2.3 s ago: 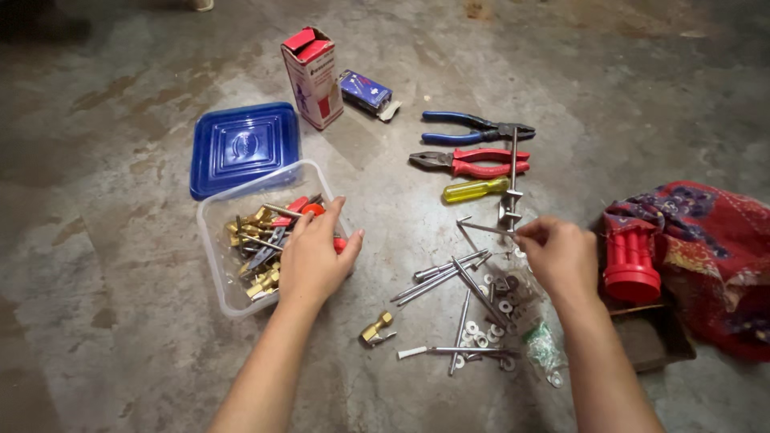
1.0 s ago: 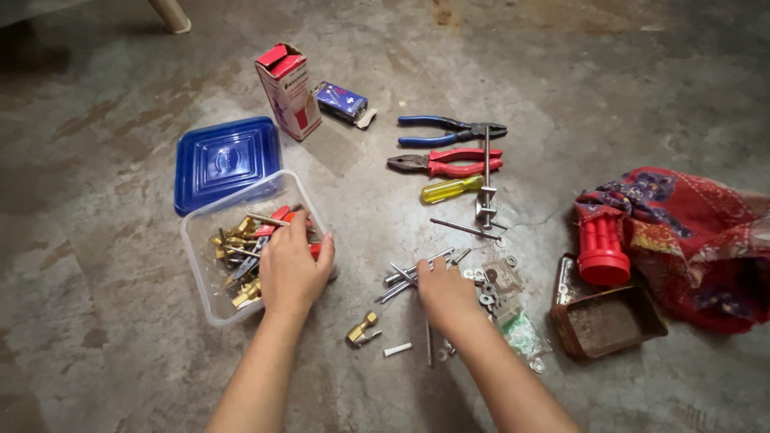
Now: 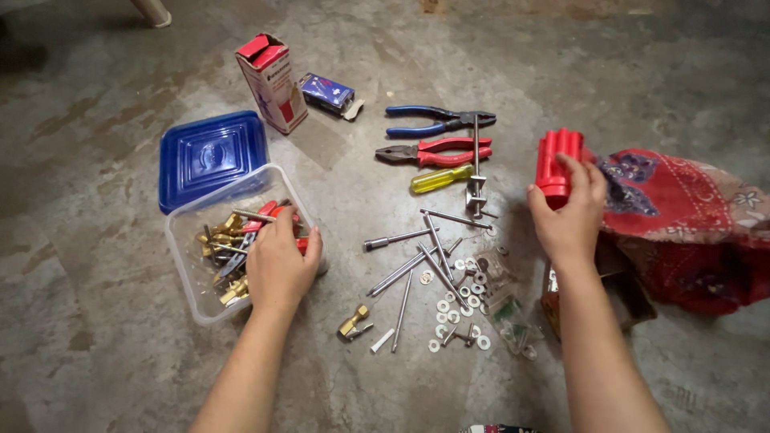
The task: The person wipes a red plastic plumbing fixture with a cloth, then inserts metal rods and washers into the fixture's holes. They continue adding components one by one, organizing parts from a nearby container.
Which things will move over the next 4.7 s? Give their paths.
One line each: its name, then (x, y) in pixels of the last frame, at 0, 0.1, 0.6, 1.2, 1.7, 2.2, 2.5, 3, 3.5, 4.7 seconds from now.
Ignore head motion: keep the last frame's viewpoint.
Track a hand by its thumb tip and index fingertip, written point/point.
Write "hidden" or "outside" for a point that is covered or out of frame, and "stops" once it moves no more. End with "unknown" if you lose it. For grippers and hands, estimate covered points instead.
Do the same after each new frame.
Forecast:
red ribbed plastic holder: (558, 166) (557, 164) (514, 203) (520, 195) (527, 204) stops
brass valve fitting: (354, 322) (354, 322) (354, 322) (356, 314) (365, 270) (334, 265) (194, 228) (211, 268) (221, 272) hidden
left hand: (316, 230)/(295, 211) (317, 230)/(294, 212) (315, 231)/(294, 211) (362, 333)/(353, 310) (349, 247)/(369, 261) (314, 232)/(339, 240) (184, 219)/(198, 220) (212, 269)/(218, 265) (164, 249)/(180, 236) (94, 192)/(49, 71)
right hand: (534, 191)/(560, 160) (534, 190)/(567, 158) (500, 202)/(516, 180) (502, 195)/(535, 161) (364, 252)/(370, 251) (344, 276)/(343, 252) (377, 250)/(370, 230) (375, 248)/(368, 229) (375, 237)/(367, 220) outside

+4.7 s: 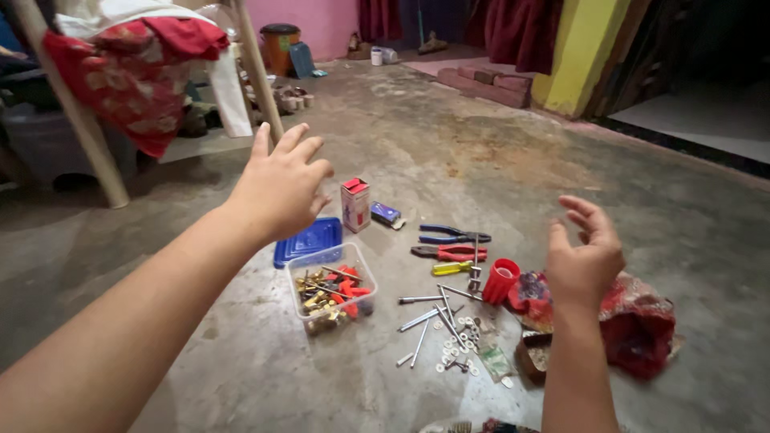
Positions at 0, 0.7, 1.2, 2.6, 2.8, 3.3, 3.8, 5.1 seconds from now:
red ribbed plastic holder: (500, 281) (500, 281) (498, 254) (395, 260) (398, 269) (390, 264) (398, 275) (391, 265)
red floral cloth: (626, 319) (612, 340) (598, 331) (571, 310) (546, 321) (516, 367) (540, 378) (499, 388)
left hand: (322, 201)/(323, 170) (508, 281)/(511, 270) (497, 241)/(491, 236) (386, 235)/(384, 238) (393, 244)/(388, 244) (385, 250)/(384, 255) (377, 248)/(374, 233) (382, 266)/(369, 236)
right hand: (558, 220)/(565, 197) (645, 324)/(672, 320) (641, 327)/(665, 323) (581, 248)/(590, 233) (560, 242)/(564, 221) (374, 275)/(395, 231) (401, 291)/(399, 252) (440, 255)/(437, 247)

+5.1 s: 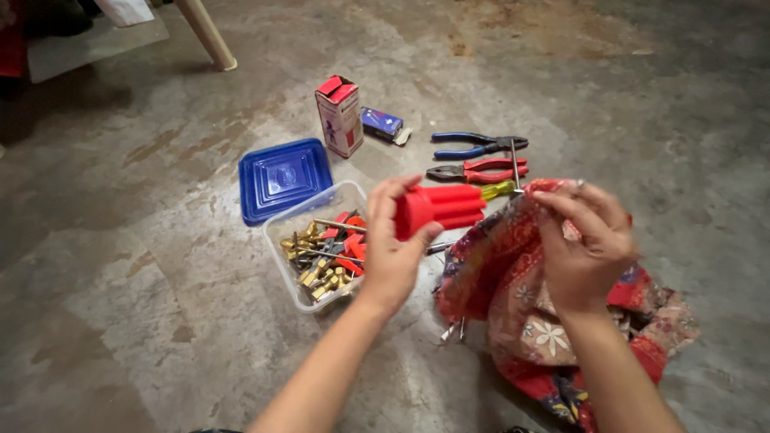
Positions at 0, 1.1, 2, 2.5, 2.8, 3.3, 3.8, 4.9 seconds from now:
red ribbed plastic holder: (438, 209) (451, 214) (448, 213) (448, 215) (433, 232) (447, 227) (421, 225) (437, 224)
red floral cloth: (541, 313) (580, 313) (603, 305) (569, 314) (598, 303) (600, 313) (579, 307) (582, 309)
left hand: (442, 224)/(415, 178) (428, 220)/(412, 184) (453, 245)/(423, 187) (440, 251)/(427, 196) (429, 260)/(442, 216) (451, 247)/(415, 192) (447, 255)/(409, 167) (433, 269)/(414, 190)
right hand: (540, 203)/(542, 193) (502, 230)/(490, 208) (500, 234)/(476, 201) (564, 214)/(550, 171) (473, 250)/(461, 208) (490, 240)/(489, 211) (471, 254)/(446, 222) (501, 227)/(490, 210)

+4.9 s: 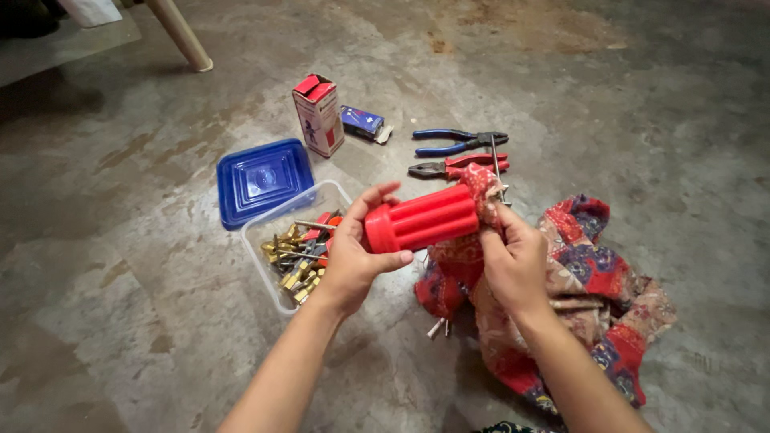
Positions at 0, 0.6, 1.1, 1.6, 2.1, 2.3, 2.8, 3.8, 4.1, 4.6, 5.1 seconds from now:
red ribbed plastic holder: (421, 220) (403, 209) (371, 208) (375, 212) (410, 215) (412, 231) (418, 231) (441, 247) (431, 215) (406, 218) (397, 222)
left hand: (418, 265)/(398, 187) (420, 237)/(394, 199) (388, 212)/(399, 201) (400, 217)/(400, 203) (424, 223)/(361, 175) (421, 259)/(408, 201) (423, 263)/(409, 203) (415, 218)/(451, 231) (435, 253)/(431, 192) (417, 251)/(408, 193) (385, 235)/(401, 196)
right hand: (485, 221)/(474, 205) (469, 240)/(459, 215) (424, 270)/(432, 220) (405, 278)/(435, 215) (444, 255)/(462, 197) (456, 249)/(445, 213) (493, 245)/(477, 203) (450, 247)/(467, 199) (527, 220)/(538, 181) (480, 236)/(505, 186) (437, 261)/(434, 237)

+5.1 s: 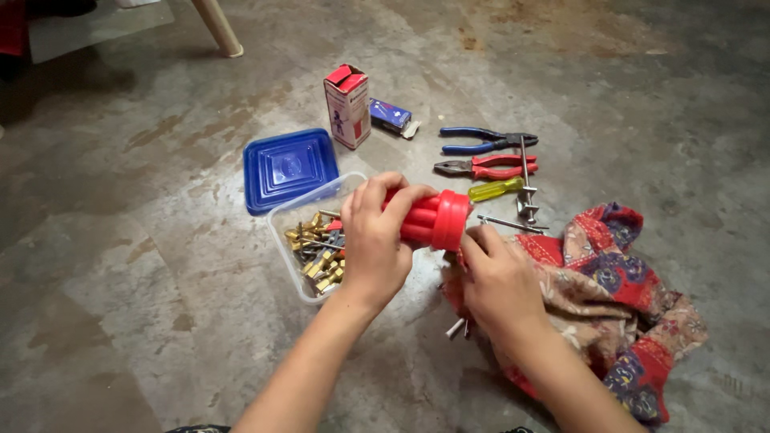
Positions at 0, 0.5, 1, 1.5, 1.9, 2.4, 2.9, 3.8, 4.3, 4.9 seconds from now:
red ribbed plastic holder: (427, 218) (440, 223) (405, 197) (450, 243) (438, 247) (445, 236) stops
red floral cloth: (590, 307) (564, 309) (658, 300) (647, 296) (647, 296) (647, 296) (647, 296) (647, 296) (678, 308) (632, 326)
yellow screwdriver handle: (494, 190) (494, 190) (494, 190) (494, 190) (494, 190) (494, 190) (477, 186) (593, 245) (743, 247) outside
left hand: (408, 230)/(427, 192) (421, 232)/(439, 195) (419, 224)/(397, 183) (449, 266)/(439, 224) (431, 273)/(415, 230) (414, 272)/(405, 242) (398, 222)/(405, 206) (492, 256)/(496, 227) (555, 218)/(551, 198) (629, 151)/(621, 154)
right hand: (458, 260)/(457, 235) (531, 220)/(499, 207) (723, 216)/(738, 205) (480, 276)/(475, 230) (448, 266)/(447, 247) (471, 261)/(462, 215) (487, 197)/(475, 186) (578, 239)/(594, 201) (720, 221)/(729, 212) (670, 230)/(684, 201)

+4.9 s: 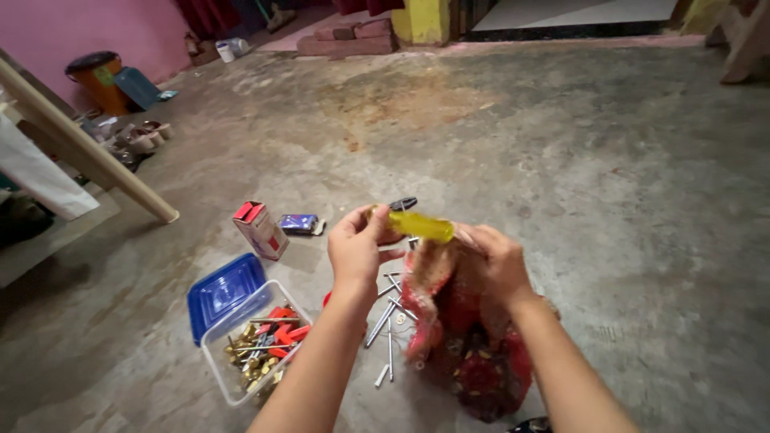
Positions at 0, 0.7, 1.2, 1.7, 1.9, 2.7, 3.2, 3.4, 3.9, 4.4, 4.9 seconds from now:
red ribbed plastic holder: (328, 300) (328, 300) (328, 300) (328, 300) (328, 300) (328, 300) (328, 302) (334, 308) (331, 318) (331, 312) (318, 307)
red floral cloth: (469, 325) (466, 341) (466, 327) (459, 336) (454, 325) (515, 299) stops
yellow screwdriver handle: (419, 225) (409, 215) (416, 238) (406, 255) (406, 259) (306, 299) (314, 296) (317, 300) (320, 303) stops
left hand: (387, 208)/(393, 209) (413, 215)/(415, 217) (412, 252)/(411, 232) (401, 261)/(406, 241) (391, 274)/(393, 250) (312, 309)/(314, 284) (335, 322)/(325, 292) (337, 324)/(328, 299) (331, 324)/(322, 298) (332, 325)/(323, 303) (314, 304)/(311, 287)
right hand: (458, 244)/(456, 223) (424, 254)/(431, 219) (457, 230)/(456, 209) (431, 237)/(432, 232) (467, 229)/(468, 223) (315, 313)/(302, 283) (337, 298)/(323, 282) (333, 300)/(320, 283) (337, 313)/(319, 291) (394, 300)/(390, 289) (384, 301)/(385, 295)

